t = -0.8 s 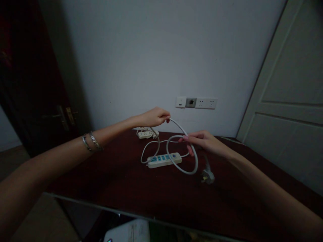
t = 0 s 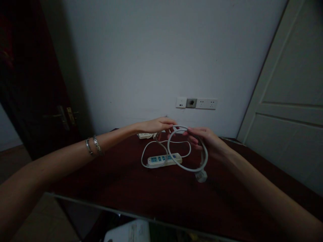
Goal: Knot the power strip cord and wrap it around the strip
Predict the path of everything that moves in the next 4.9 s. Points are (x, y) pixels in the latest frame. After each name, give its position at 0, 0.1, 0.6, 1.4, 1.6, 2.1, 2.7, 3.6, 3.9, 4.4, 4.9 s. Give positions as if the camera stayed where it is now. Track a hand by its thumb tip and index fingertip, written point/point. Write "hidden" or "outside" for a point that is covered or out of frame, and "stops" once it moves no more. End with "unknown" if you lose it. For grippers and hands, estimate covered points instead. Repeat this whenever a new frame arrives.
white power strip with blue sockets and cord: (165, 160) (164, 160) (165, 160) (164, 160) (164, 160) (164, 160) (164, 160) (164, 160) (165, 160) (164, 160) (171, 159)
left hand: (175, 128)/(178, 132) (175, 129)/(179, 134) (180, 129)/(175, 136) (177, 128)/(170, 134) (176, 127)/(170, 134) (175, 128)/(168, 135) (174, 126)/(167, 132) (170, 137)/(164, 144) (170, 137)/(168, 143) (172, 138)/(173, 142) (166, 154)/(171, 146)
right hand: (186, 129)/(183, 136) (186, 129)/(184, 136) (185, 129)/(181, 135) (197, 157)/(193, 154) (194, 153)/(193, 151) (186, 141)/(190, 140) (187, 140)/(192, 138) (193, 155)/(190, 155) (195, 158)/(191, 158) (195, 146)/(191, 143) (190, 138)/(192, 136)

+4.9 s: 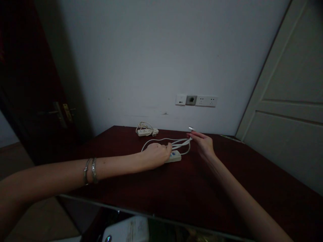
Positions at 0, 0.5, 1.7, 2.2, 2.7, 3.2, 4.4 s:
white power strip with blue sockets and cord: (171, 157) (165, 156) (164, 157) (163, 156) (164, 157) (164, 155) (166, 151)
left hand: (165, 151)/(170, 143) (174, 170)/(173, 165) (188, 197)/(182, 196) (174, 181)/(171, 180) (146, 139)/(146, 141) (162, 100)/(158, 101) (170, 102)/(168, 99)
right hand: (190, 135)/(192, 133) (198, 133)/(203, 130) (228, 133)/(227, 135) unknown

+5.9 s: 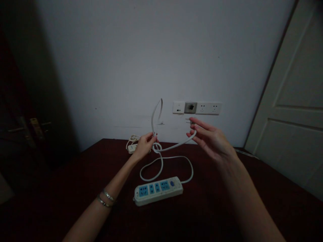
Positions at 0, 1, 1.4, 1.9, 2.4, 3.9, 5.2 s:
left hand: (158, 137)/(159, 137) (169, 155)/(172, 158) (156, 134)/(157, 134) (155, 141)/(160, 138) (162, 143)/(167, 143) (162, 143)/(165, 139) (163, 138)/(163, 143)
right hand: (194, 127)/(191, 120) (184, 128)/(194, 129) (173, 136)/(174, 132) (172, 138)/(171, 135) (171, 144)/(169, 146) (165, 144)/(167, 134) (170, 141)/(169, 137)

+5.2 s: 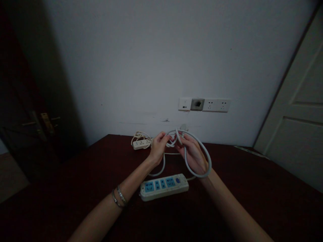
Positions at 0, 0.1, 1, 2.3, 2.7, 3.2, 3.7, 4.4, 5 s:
left hand: (170, 135)/(170, 139) (168, 134)/(170, 140) (171, 139)/(172, 144) (173, 134)/(173, 140) (172, 135)/(174, 137) (162, 140)/(165, 139) (165, 139)/(167, 143) (169, 134)/(171, 135) (172, 139)/(172, 142)
right hand: (178, 137)/(177, 133) (180, 138)/(178, 134) (175, 149)/(175, 152) (182, 135)/(182, 137) (182, 133)/(183, 135) (175, 135)/(175, 138) (185, 135)/(185, 135) (180, 137)/(177, 148) (182, 157)/(169, 153)

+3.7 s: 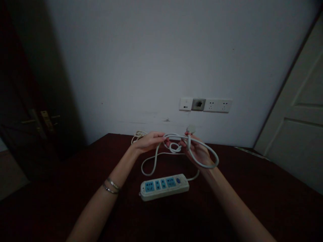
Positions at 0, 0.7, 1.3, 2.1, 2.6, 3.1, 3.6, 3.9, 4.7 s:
left hand: (167, 139)/(168, 143) (170, 134)/(172, 135) (173, 139)/(173, 142) (173, 136)/(172, 140) (175, 141)/(177, 144) (175, 138)/(177, 143) (182, 148)/(185, 154) (182, 143)/(188, 147) (202, 163)/(207, 170)
right hand: (187, 135)/(186, 135) (182, 137)/(179, 148) (183, 157)/(171, 153) (183, 154)/(174, 157) (186, 147)/(179, 144) (176, 142)/(175, 139) (191, 129)/(189, 134) (191, 129)/(190, 135) (223, 128)/(223, 131)

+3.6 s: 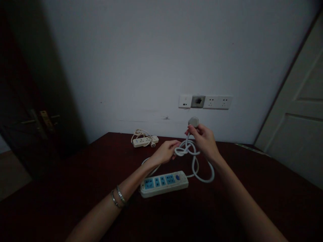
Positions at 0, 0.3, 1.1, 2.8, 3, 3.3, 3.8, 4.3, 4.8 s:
left hand: (181, 145)/(184, 151) (180, 140)/(186, 144) (201, 160)/(206, 167) outside (238, 219)/(232, 228) (199, 184)/(194, 189) (158, 149)/(158, 150) (147, 170)/(155, 163) (163, 164)/(161, 159)
right hand: (189, 126)/(188, 131) (190, 125)/(189, 132) (222, 124)/(223, 127) (224, 138)/(226, 142) (227, 139)/(227, 141) (216, 136)/(217, 136) (232, 131)/(232, 133) (262, 132)/(263, 132) (253, 120)/(248, 122)

